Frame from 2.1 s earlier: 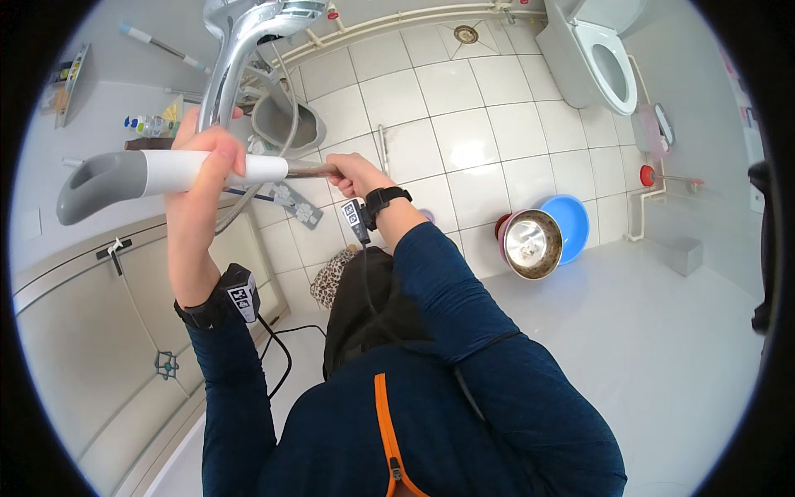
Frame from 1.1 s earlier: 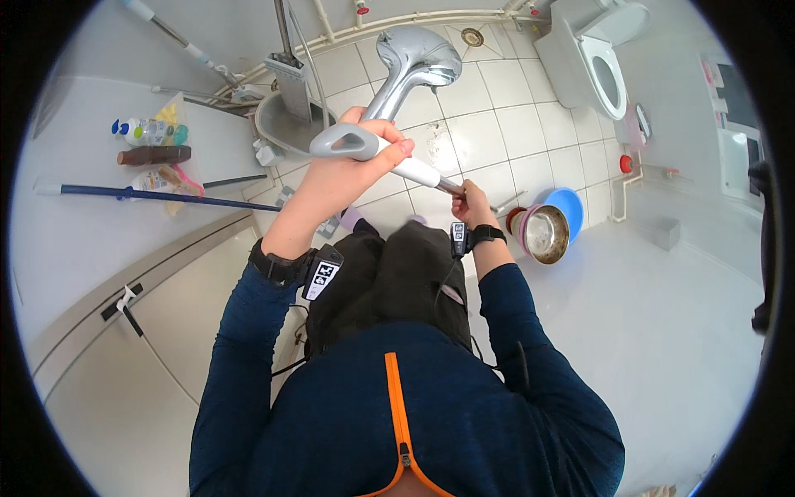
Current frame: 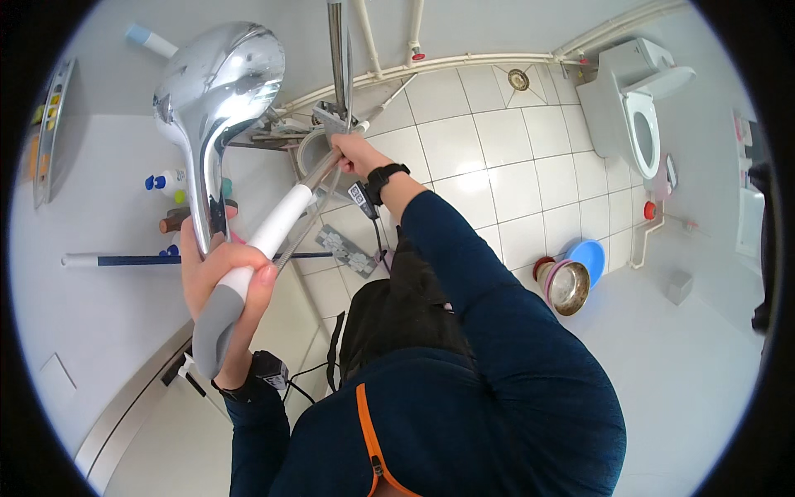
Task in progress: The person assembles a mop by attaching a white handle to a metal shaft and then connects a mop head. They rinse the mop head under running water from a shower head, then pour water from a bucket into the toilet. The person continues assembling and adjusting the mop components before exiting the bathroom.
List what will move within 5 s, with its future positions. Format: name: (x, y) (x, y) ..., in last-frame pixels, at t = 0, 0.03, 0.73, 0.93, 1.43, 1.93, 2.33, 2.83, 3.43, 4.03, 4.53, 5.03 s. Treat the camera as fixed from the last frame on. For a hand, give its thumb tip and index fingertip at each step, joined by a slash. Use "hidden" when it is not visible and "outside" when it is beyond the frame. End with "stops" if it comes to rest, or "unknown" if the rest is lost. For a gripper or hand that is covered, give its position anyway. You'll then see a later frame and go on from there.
chrome handheld shower head: (209, 124) (205, 125) (397, 162) (327, 183) (232, 337) (235, 359) (198, 326) (250, 291) (324, 302) (402, 288) (380, 278) (385, 240)
floor squeegee with white and grey grip: (323, 168) (323, 168) (463, 189) (422, 175) (316, 264) (330, 288) (336, 298) (355, 252) (413, 267) (456, 277) (448, 271) (456, 263)
left hand: (276, 277)/(263, 266) (271, 277)/(257, 265) (419, 236)/(414, 229) (365, 231)/(362, 228) (255, 370)/(261, 364) (278, 404)/(281, 392) (255, 396)/(257, 392) (293, 361)/(287, 357) (348, 353)/(347, 348) (408, 334)/(409, 325) (392, 325)/(393, 313) (399, 292)/(400, 284)
right hand: (334, 143)/(340, 148) (334, 142)/(340, 147) (475, 165)/(473, 169) (435, 150)/(446, 151) (333, 239)/(331, 234) (342, 237)/(347, 244) (359, 256)/(358, 262) (377, 203)/(378, 209) (432, 229)/(431, 235) (475, 252)/(471, 253) (465, 246)/(462, 249) (478, 237)/(478, 237)

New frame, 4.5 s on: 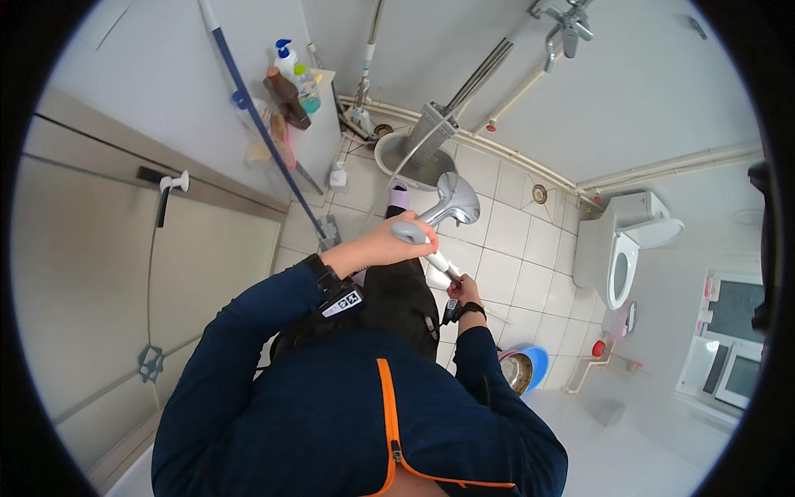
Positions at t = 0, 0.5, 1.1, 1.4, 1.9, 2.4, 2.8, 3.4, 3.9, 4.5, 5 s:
chrome handheld shower head: (447, 206) (465, 183) (470, 105) (449, 103) (384, 119) (348, 113) (370, 99) (399, 97) (398, 97) (397, 101) (391, 97)
floor squeegee with white and grey grip: (452, 273) (465, 267) (473, 205) (485, 203) (541, 185) (564, 138) (548, 110) stops
left hand: (431, 252)/(431, 248) (453, 226)/(450, 226) (481, 157)/(472, 157) (459, 165)/(457, 134) (375, 178)/(364, 145) (354, 162)/(337, 138) (390, 137)/(372, 126) (420, 138)/(406, 127) (427, 136)/(408, 127) (423, 140)/(400, 123) (416, 145)/(400, 131)
right hand: (459, 277)/(455, 278) (480, 267)/(475, 272) (459, 217)/(461, 218) (461, 201)/(463, 196) (545, 173)/(550, 173) (568, 128)/(571, 132) (554, 93)/(557, 96) (430, 91)/(416, 105) (420, 94)/(399, 103) (409, 113)/(395, 118) (415, 95)/(414, 101)

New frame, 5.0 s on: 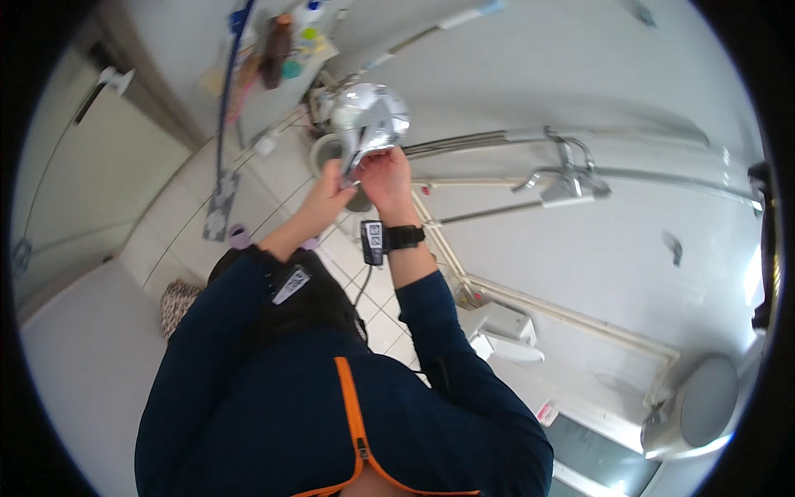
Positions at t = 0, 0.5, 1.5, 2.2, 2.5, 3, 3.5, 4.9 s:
chrome handheld shower head: (364, 129) (354, 128) (344, 126) (347, 135) (350, 142) (350, 131) (342, 150) (290, 243)
flat mop with blue handle: (225, 99) (225, 99) (225, 99) (225, 99) (225, 99) (225, 99) (225, 99) (91, 233)
left hand: (352, 191)/(347, 167) (342, 186)/(336, 174) (341, 185)/(331, 173) (341, 195)/(329, 185) (347, 201)/(338, 186) (345, 184)/(336, 171) (323, 190)/(325, 187) (105, 219)/(98, 217)
right hand: (387, 144)/(381, 150) (498, 156)/(487, 153) (505, 185)/(499, 184) (388, 144)/(371, 148) (379, 151)/(372, 157) (364, 162)/(340, 163) (328, 180)/(329, 177) (305, 260)/(304, 255)

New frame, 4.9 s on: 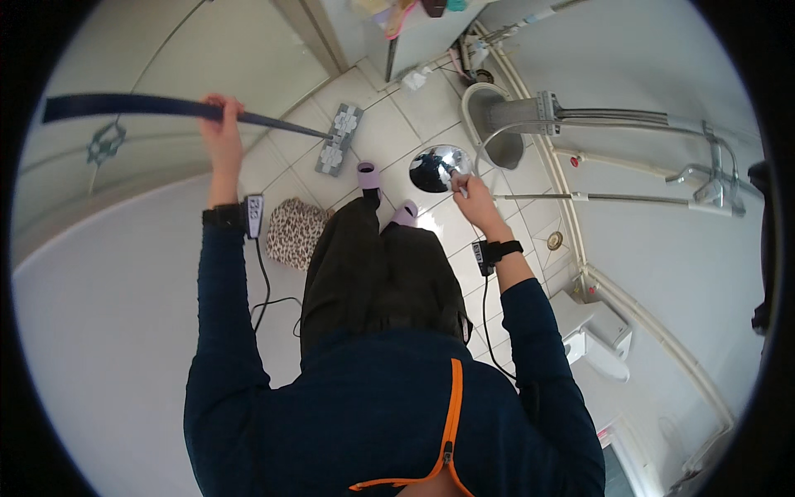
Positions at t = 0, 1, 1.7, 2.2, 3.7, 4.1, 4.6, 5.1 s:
chrome handheld shower head: (445, 171) (412, 160) (439, 237) (456, 239) (545, 158) (610, 162) (617, 149) (704, 203)
flat mop with blue handle: (211, 112) (144, 227) (139, 207) (143, 205) (166, 226) stops
chrome faucet lever: (707, 194) (707, 194) (707, 194) (707, 194) (707, 194) (707, 194) (694, 175) (703, 184)
left hand: (232, 100)/(223, 97) (118, 225)/(123, 224) (132, 216)/(121, 207) (147, 208)/(140, 202) (551, 157)/(544, 158) (618, 142)/(605, 149) (619, 127)/(608, 138) (707, 186)/(697, 181)
right hand: (458, 193)/(458, 188) (422, 178)/(430, 173) (451, 255)/(450, 250) (469, 257)/(468, 251) (518, 186)/(523, 181) (608, 179)/(617, 164) (686, 185)/(676, 177) (666, 206)/(662, 206)

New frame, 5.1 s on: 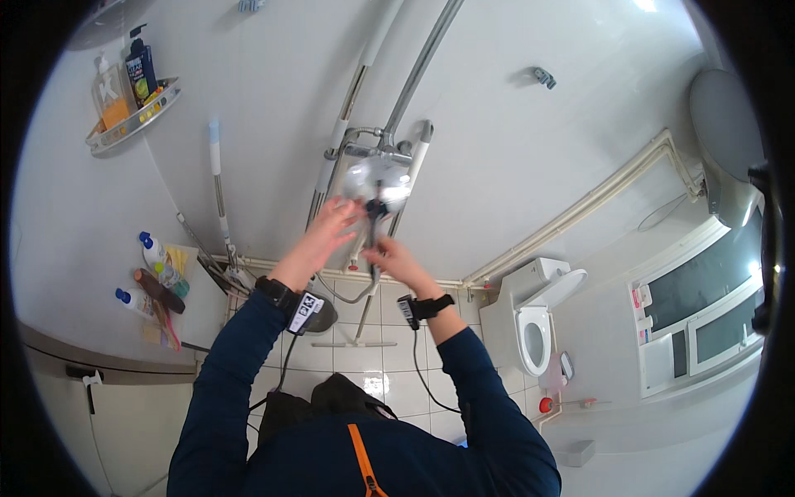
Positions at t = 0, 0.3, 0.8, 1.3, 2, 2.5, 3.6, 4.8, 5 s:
chrome handheld shower head: (376, 199) (454, 176) (588, 45) outside hidden hidden hidden hidden hidden
floor squeegee with white and grey grip: (395, 226) (395, 226) (395, 226) (395, 226) (395, 226) (403, 234) (286, 339) (293, 366) (329, 357)
left hand: (345, 205)/(351, 204) (387, 261)/(387, 251) (388, 215)/(386, 186) (415, 126)/(414, 119) (360, 163)/(363, 157) (253, 332)/(256, 330) (234, 371)/(242, 362) (262, 380)/(262, 383) (290, 375)/(292, 377)
right hand: (363, 250)/(368, 249) (427, 191)/(421, 194) (555, 26)/(547, 31) outside outside (406, 182)/(411, 182) (258, 319)/(258, 332) (299, 362)/(302, 367) (345, 341)/(348, 349)

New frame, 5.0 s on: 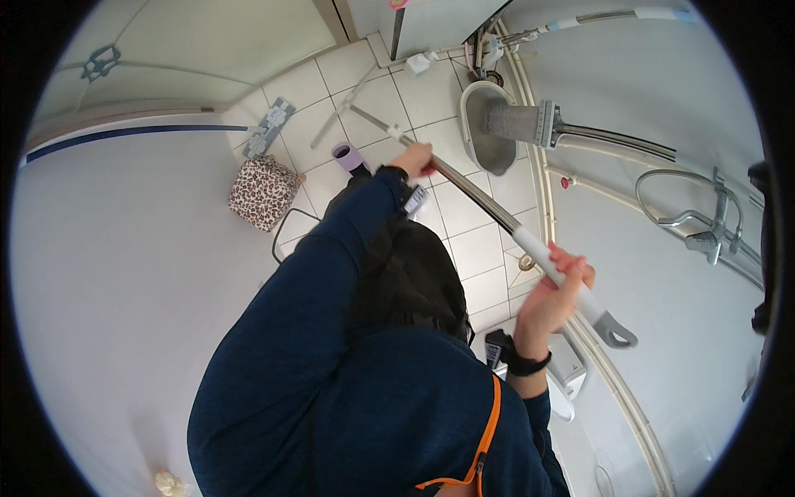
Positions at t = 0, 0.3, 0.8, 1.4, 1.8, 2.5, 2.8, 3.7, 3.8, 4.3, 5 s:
floor squeegee with white and grey grip: (472, 191) (490, 218) (422, 151) (528, 227) (562, 259) (531, 58) (516, 15) outside outside outside outside
grey flat mop with steel pole: (658, 152) (658, 152) (658, 152) (658, 152) (658, 152) (658, 152) (669, 161) (645, 208) (637, 218) (641, 219) (654, 228)
grey oval mop bucket: (488, 128) (488, 128) (488, 128) (488, 128) (488, 128) (488, 128) (488, 128) (488, 128) (488, 128) (536, 92) (538, 138)
left hand: (437, 154)/(433, 157) (447, 171)/(450, 177) (389, 123)/(394, 135) (487, 177)/(489, 191) (503, 204)/(501, 213) (550, 71)/(545, 65) (541, 5)/(548, 4) outside outside outside outside
right hand: (582, 264)/(570, 270) (617, 301)/(602, 308) (518, 192)/(511, 201) (642, 310)/(631, 314) (676, 353)/(659, 356) (706, 122)/(690, 112) (704, 172)/(699, 184) (680, 220)/(680, 238) (672, 232)/(672, 250) (669, 229)/(669, 244) (678, 228)/(678, 240)

